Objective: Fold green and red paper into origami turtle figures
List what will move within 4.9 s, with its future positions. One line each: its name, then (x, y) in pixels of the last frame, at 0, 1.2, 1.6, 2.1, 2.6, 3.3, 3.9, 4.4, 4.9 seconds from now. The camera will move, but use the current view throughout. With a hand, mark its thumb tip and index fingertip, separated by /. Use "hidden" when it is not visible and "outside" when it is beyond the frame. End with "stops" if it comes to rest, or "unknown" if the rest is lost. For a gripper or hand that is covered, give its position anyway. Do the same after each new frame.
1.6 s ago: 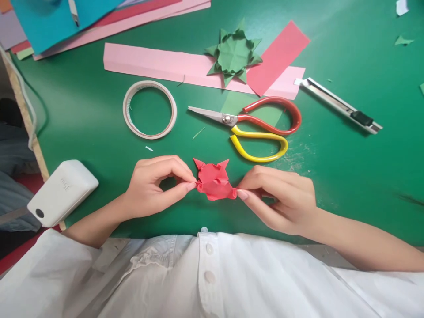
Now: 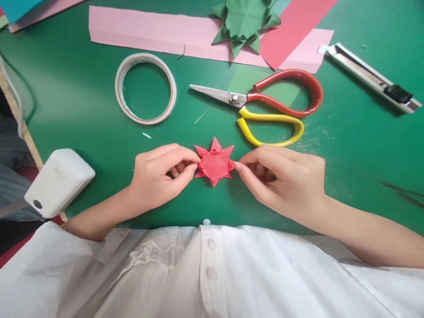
left hand: (190, 161)/(198, 167) (199, 165)/(204, 169) (194, 164)/(201, 167) (199, 164)/(201, 169) (190, 158)/(201, 157) (196, 152)/(199, 157) (195, 153)/(198, 157) (197, 153)/(199, 156) (192, 168)/(193, 167)
right hand: (240, 161)/(245, 173) (236, 154)/(232, 156) (235, 153)/(232, 158) (239, 152)/(231, 155) (222, 167)/(208, 157) (219, 166)/(208, 162) (218, 168)/(205, 162) (213, 168)/(203, 160) (215, 180)/(215, 164)

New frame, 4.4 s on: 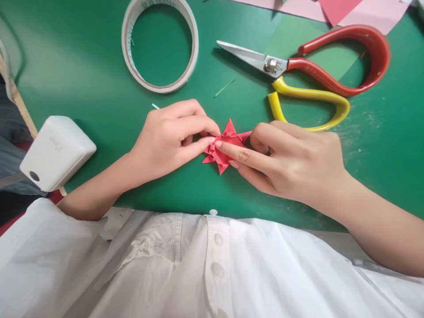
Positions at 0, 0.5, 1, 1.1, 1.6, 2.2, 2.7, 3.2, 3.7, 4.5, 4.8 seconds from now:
left hand: (214, 132)/(215, 137) (207, 150)/(208, 149) (212, 143)/(210, 147) (211, 143)/(210, 146) (204, 142)/(206, 148) (203, 143)/(206, 148) (204, 143)/(207, 147) (204, 141)/(208, 147) (208, 142)/(207, 148) (209, 141)/(209, 148) (205, 141)/(208, 147)
right hand: (230, 152)/(218, 142) (230, 165)/(233, 147) (245, 151)/(235, 137) (246, 152)/(237, 138) (241, 154)/(240, 127) (247, 147)/(260, 133) (245, 151)/(241, 153) (243, 147)/(242, 150) (236, 151)/(246, 152) (259, 147)/(237, 155) (255, 143)/(238, 145)

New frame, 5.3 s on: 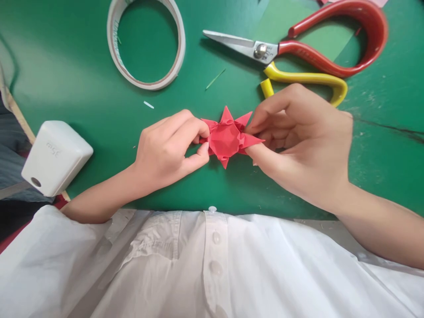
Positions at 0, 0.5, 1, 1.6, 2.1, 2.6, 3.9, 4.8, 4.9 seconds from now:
left hand: (197, 137)/(202, 143) (197, 137)/(203, 142) (200, 136)/(203, 142) (204, 137)/(230, 130) (205, 138)/(229, 131) (207, 133)/(220, 130) (210, 143)/(225, 138) (217, 160)/(227, 132) (216, 158)/(226, 132)
right hand: (244, 138)/(257, 134) (241, 139)/(257, 135) (250, 144)/(248, 143) (254, 138)/(246, 133) (256, 135)/(239, 130) (250, 123)/(237, 126) (240, 134)/(234, 134) stops

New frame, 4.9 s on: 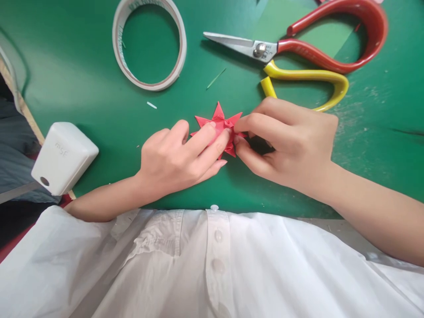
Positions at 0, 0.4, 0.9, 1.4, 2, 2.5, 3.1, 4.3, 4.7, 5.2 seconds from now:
left hand: (218, 156)/(228, 130) (211, 157)/(224, 137) (210, 150)/(220, 139) (202, 134)/(213, 131) (208, 137)/(213, 132) (219, 149)/(218, 137) (220, 149)/(225, 145) (215, 145)/(226, 138) (212, 147)/(230, 137) (207, 143)/(214, 140)
right hand: (241, 132)/(234, 131) (240, 132)/(236, 132) (242, 130)/(236, 131) (231, 146)/(239, 143) (236, 137)/(235, 134) (242, 134)/(237, 137) (243, 136)/(240, 139) (245, 134)/(240, 138) (244, 134)/(237, 136) (242, 137)/(237, 135)

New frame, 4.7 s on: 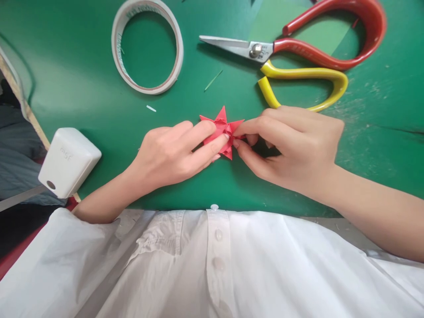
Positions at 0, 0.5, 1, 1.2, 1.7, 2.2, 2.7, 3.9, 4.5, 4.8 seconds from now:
red folded origami star piece: (220, 134) (221, 136) (219, 136) (220, 136) (222, 132) (220, 119) (220, 120) (220, 128) stops
red folded origami star piece: (220, 134) (221, 136) (219, 136) (220, 136) (222, 132) (220, 119) (220, 120) (220, 128) stops
left hand: (212, 148)/(229, 137) (206, 145)/(213, 141) (193, 140)/(206, 146) (197, 140)/(199, 147) (209, 142)/(211, 141) (212, 135)/(218, 129) (205, 142)/(219, 130) (212, 146)/(229, 135) (211, 148)/(236, 136) (213, 147)/(232, 146)
right hand: (243, 135)/(237, 136) (241, 137)/(236, 136) (242, 136)/(237, 136) (244, 134)/(239, 134) (252, 126)/(248, 127) (237, 133)/(242, 126) (236, 128)/(238, 126) (245, 133)/(239, 135) (245, 134)/(244, 136) (248, 131)/(241, 134)

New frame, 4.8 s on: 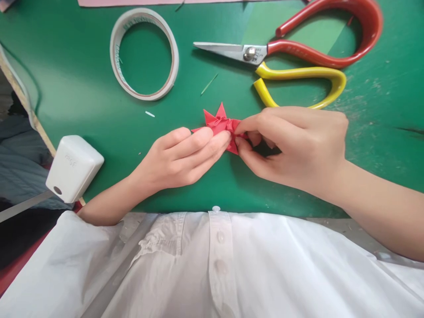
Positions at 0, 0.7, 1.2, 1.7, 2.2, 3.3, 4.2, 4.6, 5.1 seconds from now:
red folded origami star piece: (220, 128) (220, 128) (220, 128) (221, 127) (223, 128) (221, 131) (210, 145) (206, 152) (207, 152)
red folded origami star piece: (220, 128) (220, 128) (220, 128) (221, 127) (223, 128) (221, 131) (210, 145) (206, 152) (207, 152)
left hand: (212, 150)/(231, 148) (209, 149)/(233, 142) (216, 158)/(235, 143) (211, 151)/(235, 136) (213, 150)/(233, 137) (212, 149)/(219, 117) (205, 134)/(209, 133) (203, 132)/(207, 135) (204, 132)/(204, 137)
right hand: (246, 133)/(240, 136) (246, 128)/(240, 140) (251, 131)/(244, 137) (253, 128)/(250, 142) (245, 134)/(252, 134) (251, 117)/(246, 120) (218, 139)/(216, 138) (216, 137)/(214, 139) (215, 135)/(207, 137)

